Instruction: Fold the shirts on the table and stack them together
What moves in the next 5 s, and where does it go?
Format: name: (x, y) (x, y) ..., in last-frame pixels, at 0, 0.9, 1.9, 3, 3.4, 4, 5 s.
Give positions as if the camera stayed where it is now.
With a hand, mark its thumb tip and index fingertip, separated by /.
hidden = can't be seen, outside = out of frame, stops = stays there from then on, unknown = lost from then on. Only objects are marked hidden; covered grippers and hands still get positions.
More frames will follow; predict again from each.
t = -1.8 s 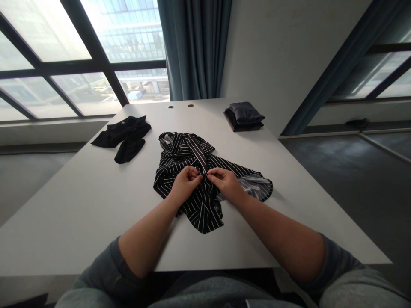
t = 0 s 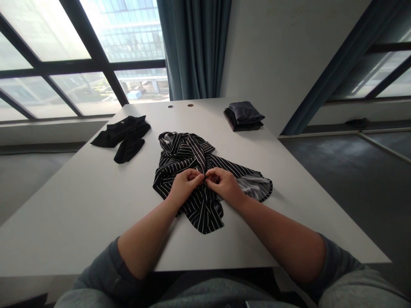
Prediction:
left hand: (204, 176)/(202, 178) (204, 178)/(196, 175) (203, 178)/(202, 178) (205, 179)/(202, 179) (204, 175)/(201, 178) (210, 182)/(202, 172) (206, 180)/(204, 179)
right hand: (206, 180)/(205, 178) (207, 177)/(206, 177) (209, 175)/(208, 180) (209, 177)/(207, 182) (210, 175)/(207, 180) (213, 171)/(210, 171) (209, 181)/(210, 180)

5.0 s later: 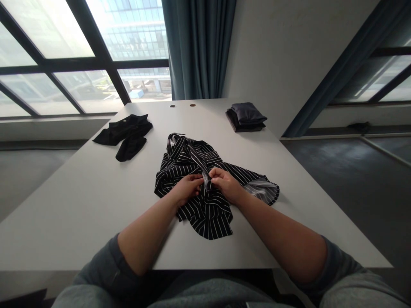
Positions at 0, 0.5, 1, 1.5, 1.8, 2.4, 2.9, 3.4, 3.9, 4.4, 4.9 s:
left hand: (207, 180)/(205, 179) (200, 175)/(195, 173) (208, 181)/(203, 175) (201, 176)/(202, 178) (199, 182)/(203, 181) (200, 179)/(200, 181) (203, 178)/(200, 180) (203, 180)/(200, 179) (202, 179)/(205, 178) (201, 177)/(205, 180) (204, 179)/(206, 178)

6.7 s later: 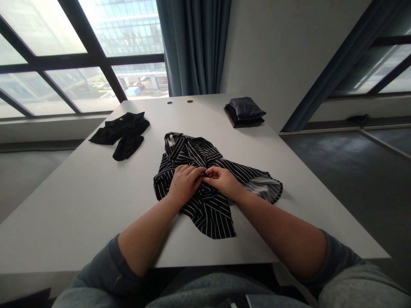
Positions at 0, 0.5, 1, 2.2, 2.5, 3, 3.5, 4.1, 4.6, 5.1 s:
left hand: (202, 176)/(206, 172) (202, 177)/(203, 178) (202, 176)/(204, 179) (200, 173)/(200, 173) (201, 174)/(203, 174) (203, 177)/(204, 173) (195, 170)/(195, 164) (201, 173)/(196, 167) (200, 176)/(198, 181) (202, 172)/(197, 170)

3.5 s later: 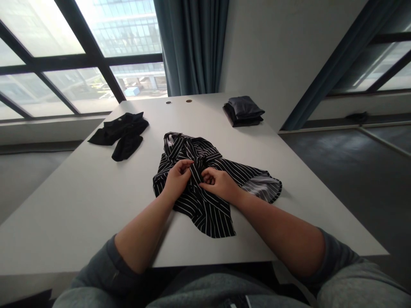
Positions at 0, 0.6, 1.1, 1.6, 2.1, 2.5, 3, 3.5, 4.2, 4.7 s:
left hand: (193, 169)/(193, 163) (200, 173)/(195, 166) (199, 175)/(197, 181) (201, 172)/(196, 169) (201, 178)/(196, 171) (204, 183)/(197, 172) (196, 174)/(196, 175) (196, 179)/(202, 175) (199, 183)/(200, 179) (198, 178)/(197, 178)
right hand: (200, 185)/(201, 178) (205, 174)/(206, 176) (205, 174)/(206, 170) (203, 179)/(203, 174) (207, 173)/(209, 167) (203, 174)/(207, 168) (201, 178)/(204, 171) (203, 180)/(200, 171) (204, 183)/(203, 175) (209, 178)/(205, 172)

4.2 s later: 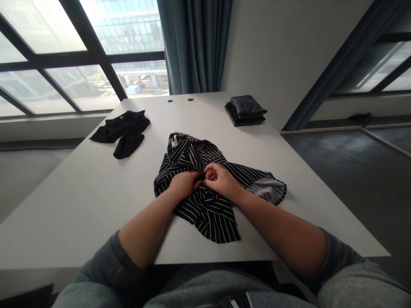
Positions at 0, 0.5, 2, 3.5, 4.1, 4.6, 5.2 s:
left hand: (200, 181)/(201, 178) (199, 177)/(199, 177) (202, 172)/(198, 172) (200, 172)/(198, 173) (200, 172)/(204, 168) (200, 171)/(199, 172) (202, 172)/(200, 172)
right hand: (206, 181)/(205, 173) (210, 177)/(206, 171) (205, 169)/(202, 169) (204, 176)/(198, 170) (202, 172)/(200, 168) stops

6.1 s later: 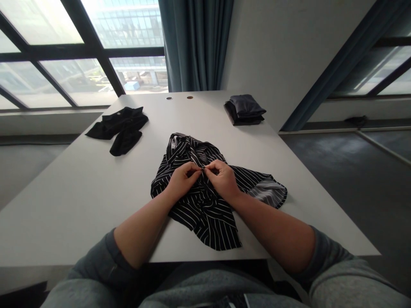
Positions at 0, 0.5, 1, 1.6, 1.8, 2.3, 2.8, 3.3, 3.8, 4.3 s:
left hand: (200, 172)/(200, 173) (200, 170)/(200, 172) (201, 173)/(196, 170) (192, 172)/(189, 171) (189, 172)/(189, 172) (197, 176)/(194, 180) (198, 178)/(200, 173) (198, 174)/(200, 173) (198, 174)/(200, 173) (198, 170)/(199, 170)
right hand: (205, 169)/(205, 171) (204, 171)/(204, 173) (201, 171)/(203, 170) (207, 169)/(208, 170) (213, 171)/(215, 174) (210, 183)/(220, 187) (205, 174)/(203, 174) (206, 171)/(202, 170) (206, 170)/(203, 170) (203, 170)/(200, 169)

